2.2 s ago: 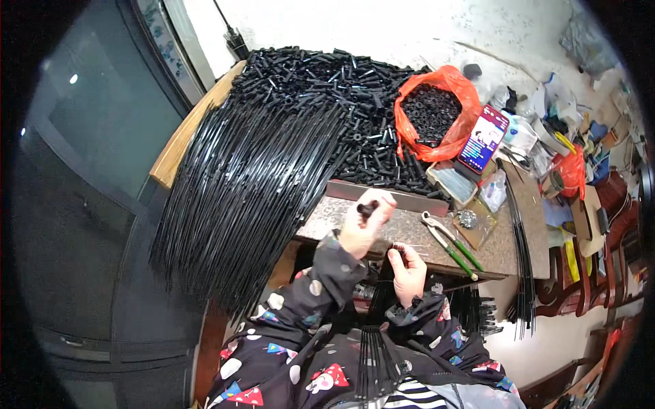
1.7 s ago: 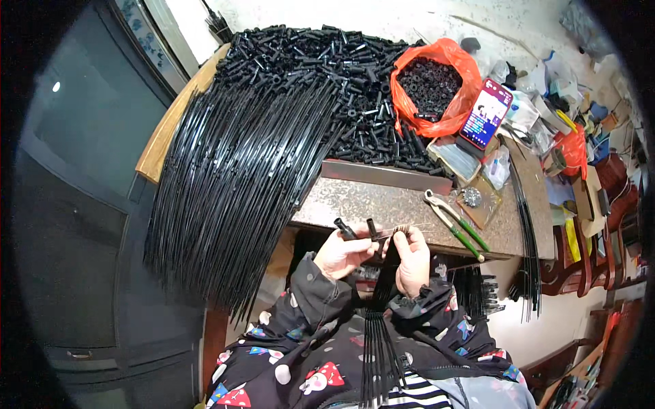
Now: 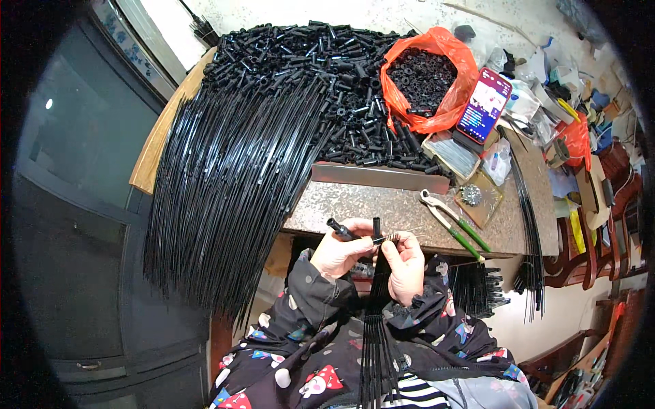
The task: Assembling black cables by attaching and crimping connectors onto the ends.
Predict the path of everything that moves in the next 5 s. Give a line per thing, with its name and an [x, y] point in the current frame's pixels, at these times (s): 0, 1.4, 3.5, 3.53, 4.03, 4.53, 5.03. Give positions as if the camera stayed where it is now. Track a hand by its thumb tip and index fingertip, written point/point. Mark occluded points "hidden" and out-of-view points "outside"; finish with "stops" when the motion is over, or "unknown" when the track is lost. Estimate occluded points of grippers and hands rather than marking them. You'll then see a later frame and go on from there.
bundle of black umbrella ribs: [374, 317] [381, 322] [379, 329] [381, 330] [382, 325] [378, 332] [378, 339]
slim black plastic runner: [377, 229] [385, 234] [370, 250] [371, 252] [371, 249] [374, 251] [377, 253]
black plastic sleeve connector: [341, 229] [352, 240] [335, 248] [334, 249] [336, 247] [341, 219] [374, 232]
left hand: [377, 250]/[381, 237] [387, 258]/[388, 246] [374, 274]/[373, 266] [373, 276]/[373, 268] [372, 277]/[370, 269] [374, 241]/[389, 220] [384, 249]/[391, 233]
right hand: [391, 254]/[396, 247] [401, 259]/[391, 254] [387, 274]/[372, 272] [386, 276]/[371, 274] [385, 279]/[369, 274] [383, 281]/[379, 280] [390, 278]/[386, 276]

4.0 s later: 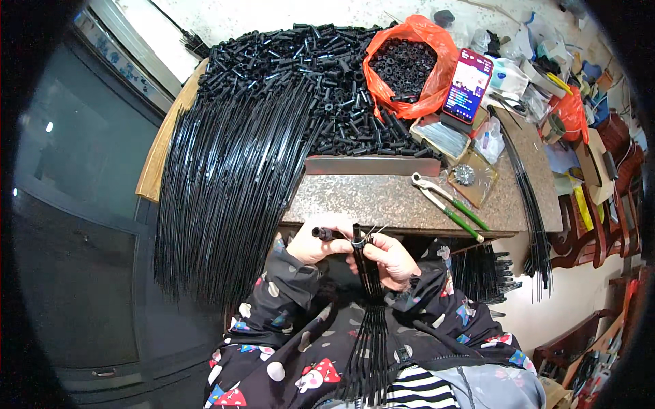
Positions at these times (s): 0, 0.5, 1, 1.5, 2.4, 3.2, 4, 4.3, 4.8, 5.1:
bundle of black umbrella ribs: [374, 309] [370, 316] [371, 323] [368, 314] [365, 324] [381, 310] [350, 277] [363, 267] [357, 262] [367, 247]
black plastic sleeve connector: [322, 234] [320, 205] [354, 215] [364, 205] [368, 231] [382, 255] [363, 251] [362, 224] [354, 215] [364, 220]
left hand: [360, 261]/[358, 254] [351, 222]/[368, 202] [364, 230]/[372, 215] [373, 233]/[369, 221] [367, 278]/[371, 246] [372, 288]/[389, 261] [372, 287]/[374, 259] [385, 277]/[382, 245] [377, 260]/[379, 246] [399, 253]/[397, 245]
right hand: [372, 262]/[358, 259] [370, 265]/[367, 264] [378, 261]/[375, 260] [377, 254]/[371, 251] [382, 265]/[373, 257] [385, 286]/[380, 286] [375, 289]/[378, 277] [373, 271]/[387, 259] [372, 262]/[384, 254] [382, 255]/[402, 229]

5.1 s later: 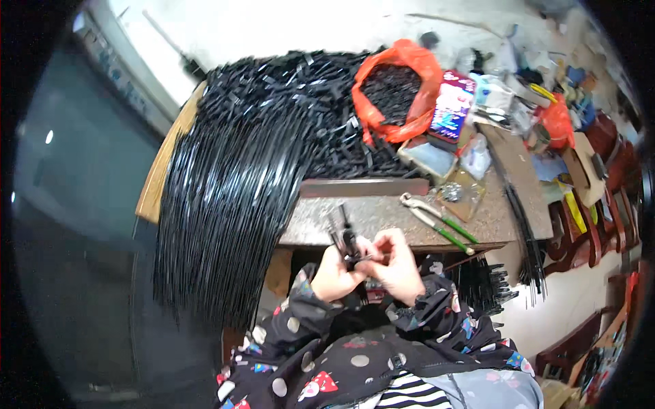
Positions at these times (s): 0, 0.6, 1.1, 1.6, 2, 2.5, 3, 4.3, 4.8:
bundle of black umbrella ribs: [354, 268] [373, 245] [366, 240] [354, 253] [354, 259] [356, 255] [353, 255] [370, 249] [350, 267]
black plastic sleeve connector: [350, 244] [367, 220] [359, 215] [351, 232] [349, 234] [351, 234] [346, 235] [368, 225] [349, 236]
thin metal pick tool: hidden hidden [472, 185] [382, 260] [378, 260] [380, 260] [377, 256] hidden hidden
left hand: [382, 271]/[380, 264] [396, 256]/[387, 243] [389, 249]/[380, 238] [387, 258]/[374, 255] [388, 266]/[375, 261] [389, 264]/[376, 262] [384, 262]/[372, 261] [390, 257]/[383, 245] [375, 270]/[367, 261]
right hand: [368, 274]/[384, 251] [469, 159]/[476, 158] [479, 171]/[474, 162] [408, 282]/[400, 268] [408, 287]/[400, 267] [409, 284]/[398, 270] [409, 275]/[398, 265] [390, 250]/[391, 244] [367, 274]/[371, 268]

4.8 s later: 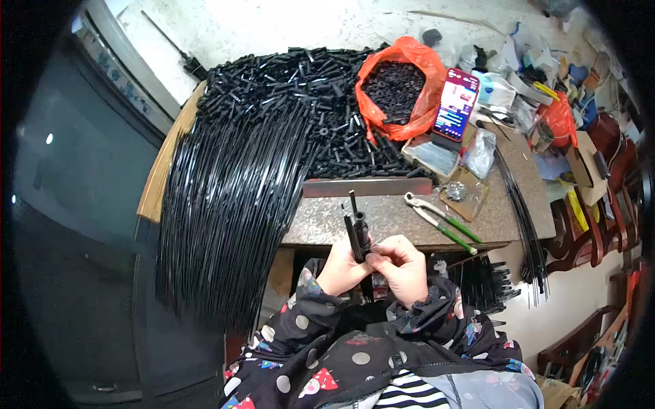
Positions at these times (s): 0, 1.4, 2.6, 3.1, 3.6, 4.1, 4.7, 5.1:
bundle of black umbrella ribs: [361, 261] [362, 239] [316, 273] [298, 231] [313, 230] [316, 250] [323, 254] [315, 264]
black plastic sleeve connector: [361, 228] [372, 228] [312, 243] [297, 210] [306, 207] [317, 215] [336, 227] [311, 235]
green-handled pincers: [438, 218] [438, 218] [400, 282] [384, 272] [384, 269] [398, 266] [386, 286] [394, 279]
left hand: [387, 264]/[379, 255] [404, 235]/[390, 226] [373, 327]/[353, 214] [366, 262]/[354, 209] [372, 278]/[360, 211] [379, 294]/[362, 223] [381, 281]/[363, 262] [376, 276]/[359, 253]
right hand: [379, 268]/[384, 262] [427, 255]/[432, 240] [448, 335]/[436, 333] [435, 313]/[427, 297] [426, 309]/[425, 302] [425, 316]/[416, 296] [387, 345]/[383, 340] [396, 318]/[393, 305]

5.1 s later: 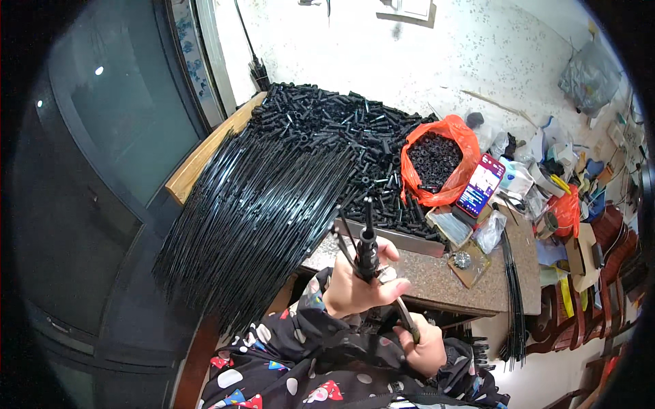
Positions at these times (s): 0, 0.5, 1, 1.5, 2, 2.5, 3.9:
bundle of black umbrella ribs: [363, 274] [350, 269] [365, 267] [379, 255] [386, 245] [375, 259] [373, 239]
black plastic sleeve connector: [367, 248] [351, 250] [373, 246] [391, 241] [395, 234] [384, 241] [377, 232]
green-handled pincers: [403, 313] [436, 289] [454, 290] [418, 313] [428, 307] [420, 313] [485, 232]
left hand: [412, 292]/[402, 272] [391, 289]/[379, 276] [388, 292]/[385, 269] [411, 280]/[407, 258] [420, 281]/[414, 261] [408, 312]/[401, 263] [421, 271]/[414, 234]
right hand: [407, 340]/[407, 329] [444, 348]/[445, 326] [479, 323]/[479, 313] [422, 361]/[407, 344] [427, 365]/[413, 357] [419, 369]/[407, 367] [478, 270]/[478, 266]

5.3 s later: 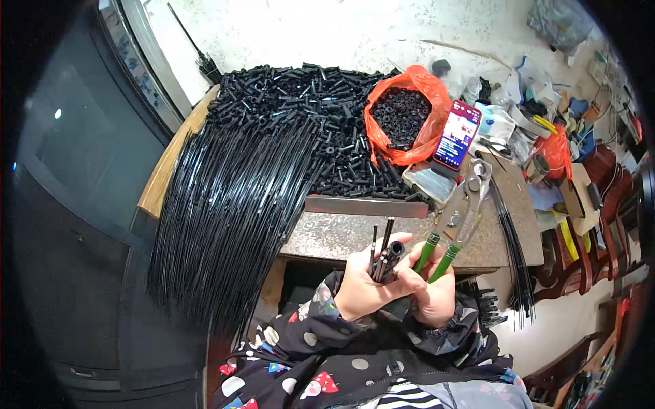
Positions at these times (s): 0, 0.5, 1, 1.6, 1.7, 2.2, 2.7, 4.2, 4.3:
bundle of black umbrella ribs: [380, 271] [376, 271] [328, 267] [343, 258] [340, 255] [314, 254] [322, 264] [409, 262] [406, 258]
black plastic sleeve connector: [392, 257] [382, 257] [331, 245] [351, 249] [346, 249] [316, 244] [326, 260] hidden hidden
green-handled pincers: [457, 220] [463, 266] [385, 308] [401, 288] [398, 292] [392, 290] [437, 247] [445, 218] [445, 218]
left hand: [429, 293]/[416, 243] [425, 293]/[414, 239] [381, 291]/[369, 250] [388, 274]/[373, 259] [384, 276]/[371, 256] [381, 265]/[363, 252] [365, 277]/[349, 274] [426, 266]/[429, 248] [423, 263]/[424, 249]
right hand: [410, 283]/[421, 269] [403, 289]/[412, 272] [404, 339]/[390, 327] [434, 325]/[417, 294] [426, 328]/[406, 294] [406, 325]/[400, 288] [443, 281]/[454, 268] [437, 258]/[435, 246] [435, 256]/[436, 246]

